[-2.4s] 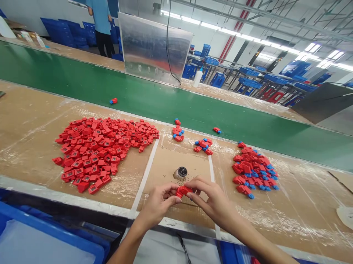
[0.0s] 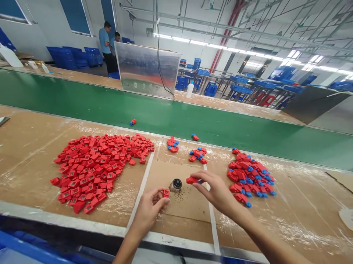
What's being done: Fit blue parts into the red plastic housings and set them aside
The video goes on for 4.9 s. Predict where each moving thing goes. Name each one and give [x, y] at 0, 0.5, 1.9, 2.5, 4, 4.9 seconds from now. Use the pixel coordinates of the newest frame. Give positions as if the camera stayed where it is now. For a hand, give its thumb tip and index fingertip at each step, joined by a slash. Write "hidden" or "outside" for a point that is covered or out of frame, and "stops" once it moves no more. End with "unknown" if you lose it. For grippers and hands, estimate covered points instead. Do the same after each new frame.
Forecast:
red plastic housing: [165, 193] [165, 195] [174, 201] [174, 203] hidden hidden
red part with blue tip: [192, 180] [186, 184] [186, 191] [183, 200] hidden hidden
red part with blue tip: [195, 138] [195, 138] [195, 138] [195, 138] [230, 140] [213, 185]
left hand: [169, 198]/[169, 192] [169, 200]/[169, 193] [178, 207]/[180, 199] [177, 209]/[180, 201] [134, 164]/[134, 164] [168, 194]/[166, 186]
right hand: [194, 183]/[191, 179] [186, 186]/[183, 182] [183, 194]/[180, 189] [181, 202]/[178, 200] [228, 141]/[232, 141] [210, 189]/[204, 183]

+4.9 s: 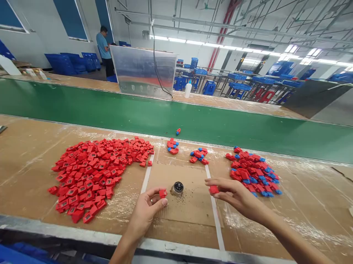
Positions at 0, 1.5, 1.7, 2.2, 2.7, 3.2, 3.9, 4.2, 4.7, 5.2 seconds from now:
red plastic housing: [163, 193] [172, 208] [172, 208] [172, 210] [172, 212] [172, 215] hidden hidden hidden hidden
red part with blue tip: [215, 190] [174, 191] [173, 190] [165, 206] [161, 211] [167, 210] [269, 148] hidden hidden hidden
red part with blue tip: [178, 131] [178, 131] [178, 131] [178, 131] [178, 131] [178, 131] [178, 131] [178, 131] [221, 130] [221, 175]
left hand: [169, 199]/[167, 190] [176, 215]/[176, 209] [176, 216]/[177, 208] [175, 218]/[179, 209] [174, 219]/[180, 213] [172, 219]/[175, 223] [150, 164]/[148, 161] unknown
right hand: [213, 191]/[206, 186] [185, 190]/[182, 188] [185, 189]/[182, 186] [182, 209]/[177, 201] [180, 212]/[175, 212] [180, 214]/[177, 220] [263, 154]/[259, 153] [249, 157]/[248, 158] [218, 135]/[220, 134] [217, 178]/[219, 176]

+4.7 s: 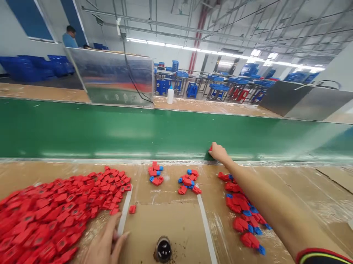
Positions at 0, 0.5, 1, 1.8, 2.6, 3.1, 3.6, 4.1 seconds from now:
red plastic housing: [132, 209] [134, 212] outside outside outside outside outside [196, 243]
red part with blue tip: [211, 149] [218, 211] [204, 227] [180, 230] outside outside outside [200, 226]
left hand: [122, 230]/[123, 217] [133, 221]/[136, 213] outside outside outside outside outside outside/[132, 233]
right hand: [208, 150]/[210, 147] [218, 227]/[219, 223] [211, 261]/[205, 253] outside outside outside outside [215, 251]/[205, 245]

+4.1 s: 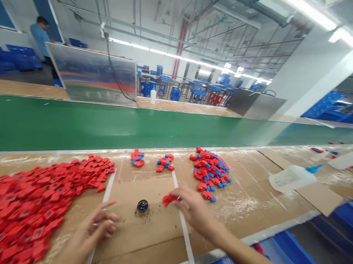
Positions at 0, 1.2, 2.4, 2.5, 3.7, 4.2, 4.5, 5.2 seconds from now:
red plastic housing: hidden [112, 210] [134, 244] [134, 243] [134, 246] [131, 251] [129, 253] hidden
red part with blue tip: hidden [185, 196] [151, 210] [151, 210] [140, 240] [138, 247] [135, 248] [208, 178]
left hand: [114, 217]/[115, 202] [112, 212]/[118, 209] [139, 252]/[141, 239] [139, 253]/[141, 241] [137, 255]/[144, 238] [135, 256]/[140, 259] [137, 254]/[142, 258] [106, 190]/[102, 190]
right hand: [176, 197]/[170, 195] [183, 194]/[180, 194] [152, 213]/[149, 209] [152, 213]/[149, 211] [142, 243]/[136, 240] [143, 249]/[136, 256] [139, 249]/[134, 255] [200, 177]/[198, 174]

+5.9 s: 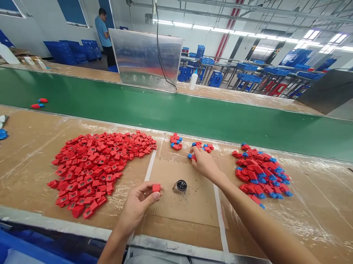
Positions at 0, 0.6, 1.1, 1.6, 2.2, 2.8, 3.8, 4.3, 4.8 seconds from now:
red plastic housing: [157, 188] [157, 197] [150, 201] [163, 206] [173, 205] [176, 207] [176, 215] [234, 178] hidden
red part with blue tip: [193, 156] [205, 182] [204, 189] [194, 184] [188, 186] [186, 195] [181, 213] [244, 179] [262, 171]
left hand: [160, 193]/[161, 187] [161, 200]/[162, 194] [146, 203]/[150, 207] [165, 207]/[167, 205] [178, 208]/[177, 204] [181, 214]/[180, 206] [178, 221]/[181, 223] unknown
right hand: [196, 158]/[191, 153] [203, 186]/[202, 180] [206, 191]/[199, 185] [194, 187]/[191, 183] [189, 188]/[186, 189] [189, 199]/[183, 194] [185, 216]/[180, 220] [242, 183]/[238, 178] [253, 167]/[249, 163]

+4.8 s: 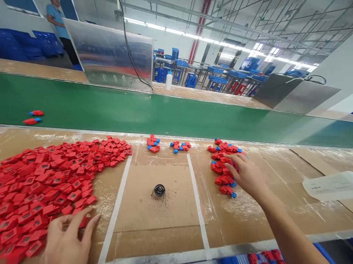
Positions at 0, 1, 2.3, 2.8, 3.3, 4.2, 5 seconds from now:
red plastic housing: hidden [135, 216] [151, 219] [151, 221] [150, 222] hidden hidden
red part with blue tip: hidden [188, 164] [165, 191] [157, 215] [154, 222] [231, 170] hidden
right hand: [224, 162]/[221, 158] [189, 167]/[184, 162] [165, 192]/[162, 192] [159, 220]/[151, 214] [157, 226]/[150, 227] [228, 172]/[223, 167] [189, 144]/[186, 139]

